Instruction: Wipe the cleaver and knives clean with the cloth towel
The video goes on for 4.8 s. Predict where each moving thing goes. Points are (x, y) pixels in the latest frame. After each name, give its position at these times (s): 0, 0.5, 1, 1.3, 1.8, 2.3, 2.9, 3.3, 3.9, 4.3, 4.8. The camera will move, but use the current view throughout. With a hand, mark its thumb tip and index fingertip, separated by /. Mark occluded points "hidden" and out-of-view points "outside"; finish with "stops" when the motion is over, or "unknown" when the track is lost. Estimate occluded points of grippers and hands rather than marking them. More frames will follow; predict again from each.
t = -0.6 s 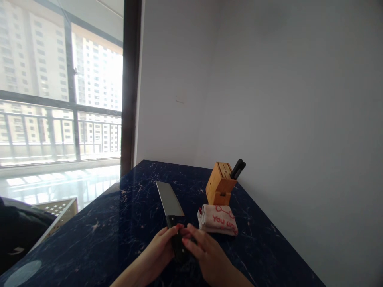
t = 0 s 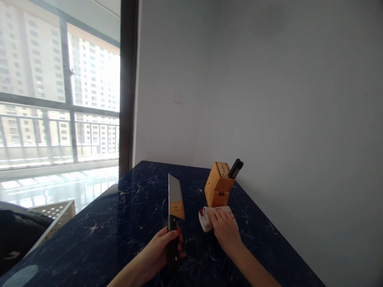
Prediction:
pale pink towel with red lettering: (212, 217) (215, 218) (209, 221) (213, 222) (204, 212) (201, 223) (205, 225) (214, 224) (219, 212) (219, 227) (222, 224)
steel cleaver with black handle: (175, 207) (174, 210) (176, 211) (178, 220) (184, 234) (180, 239) (185, 236) (187, 236) (192, 236) (187, 237) (189, 237)
left hand: (180, 231)/(180, 231) (177, 230)/(177, 230) (162, 222)/(165, 227) (156, 220)/(153, 236) (168, 236)/(167, 250) (177, 248)/(173, 253) (177, 246)/(175, 250) (178, 250)/(177, 251) (179, 251)/(178, 253) (181, 248)/(177, 254) (178, 250)/(175, 253)
right hand: (218, 219)/(209, 214) (223, 224)/(217, 224) (217, 211)/(217, 214) (221, 211)/(223, 214) (205, 222)/(202, 221) (188, 238)/(184, 236) (195, 231)/(188, 221) (204, 229)/(196, 216) (221, 212)/(217, 204) (205, 230)/(197, 220) (208, 222)/(203, 212)

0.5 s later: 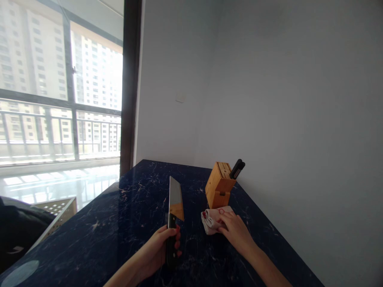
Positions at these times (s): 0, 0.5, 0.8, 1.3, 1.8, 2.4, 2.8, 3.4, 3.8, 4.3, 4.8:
pale pink towel with red lettering: (215, 218) (210, 221) (214, 222) (205, 212) (202, 223) (206, 225) (215, 224) (220, 212) (220, 227) (223, 224) (218, 219)
steel cleaver with black handle: (175, 209) (178, 211) (179, 219) (185, 234) (181, 238) (186, 235) (189, 235) (193, 235) (188, 236) stops
left hand: (178, 229)/(179, 229) (163, 221)/(166, 226) (157, 219)/(154, 235) (169, 235)/(168, 249) (178, 247)/(174, 252) (178, 245)/(176, 249) (179, 249)/(178, 250) (180, 250)/(179, 252) (182, 247)/(177, 253) (179, 249)/(176, 252) (179, 251)/(178, 252)
right hand: (223, 224)/(218, 224) (218, 211)/(218, 214) (222, 211)/(224, 214) (206, 222)/(203, 221) (189, 237)/(185, 235) (196, 231)/(189, 220) (205, 228)/(197, 216) (221, 213)/(218, 204) (206, 230)/(198, 219) (209, 222)/(204, 212) (205, 222)/(200, 211)

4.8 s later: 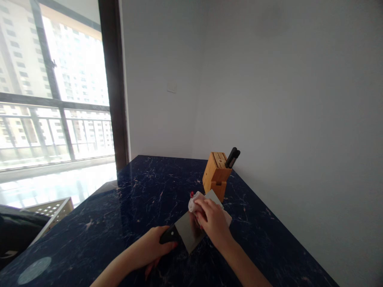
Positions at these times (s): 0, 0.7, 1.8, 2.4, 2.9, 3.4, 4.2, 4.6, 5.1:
pale pink towel with red lettering: (212, 209) (220, 216) (214, 203) (218, 209) (216, 222) (210, 229) (222, 222) (214, 226) (205, 219)
steel cleaver with black handle: (187, 229) (187, 228) (188, 229) (186, 226) (183, 227) (183, 218) (184, 223) (183, 218) (182, 229)
left hand: (174, 243)/(174, 244) (172, 244)/(171, 248) (173, 244)/(174, 243) (170, 239)/(169, 245) (167, 236)/(165, 241) (165, 236)/(162, 242) (166, 234)/(164, 238) stops
right hand: (201, 213)/(194, 203) (206, 224)/(198, 214) (205, 207)/(201, 197) (211, 215)/(206, 205) (200, 228)/(192, 219) (191, 247)/(178, 236) (207, 231)/(197, 221) (192, 241)/(183, 230) (193, 228)/(182, 214)

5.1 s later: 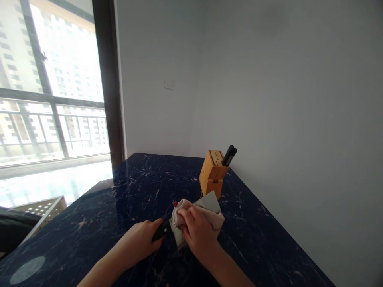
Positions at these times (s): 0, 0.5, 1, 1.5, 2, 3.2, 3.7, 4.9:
pale pink towel with red lettering: (200, 217) (216, 207) (212, 219) (223, 216) (227, 214) (238, 219) (238, 218) (215, 220)
steel cleaver with black handle: (178, 226) (185, 223) (178, 223) (181, 222) (181, 221) (183, 222) (184, 222) (179, 226)
right hand: (189, 225)/(178, 212) (217, 199)/(214, 189) (194, 230)/(185, 217) (207, 221)/(199, 211) (210, 217)/(206, 209) (219, 209)/(218, 203) (219, 208)/(219, 202) (190, 221)/(183, 211)

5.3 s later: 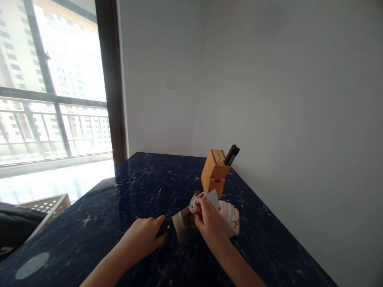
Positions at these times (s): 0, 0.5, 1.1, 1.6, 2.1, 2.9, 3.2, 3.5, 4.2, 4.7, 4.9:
pale pink towel with red lettering: (224, 217) (226, 217) (230, 215) (231, 215) (239, 210) (213, 219) (212, 220) (211, 222) (214, 226) (213, 226) (216, 228)
steel cleaver with black handle: (184, 222) (184, 221) (184, 219) (183, 219) (186, 220) (186, 218) (192, 212) (191, 209) stops
right hand: (201, 214)/(195, 203) (202, 221)/(197, 212) (207, 222)/(201, 214) (210, 221)/(204, 211) (220, 203)/(218, 197) (185, 226)/(180, 212) (180, 227)/(177, 212) (184, 231)/(175, 219) (184, 229)/(176, 218) (184, 230)/(175, 218) (185, 234)/(177, 225)

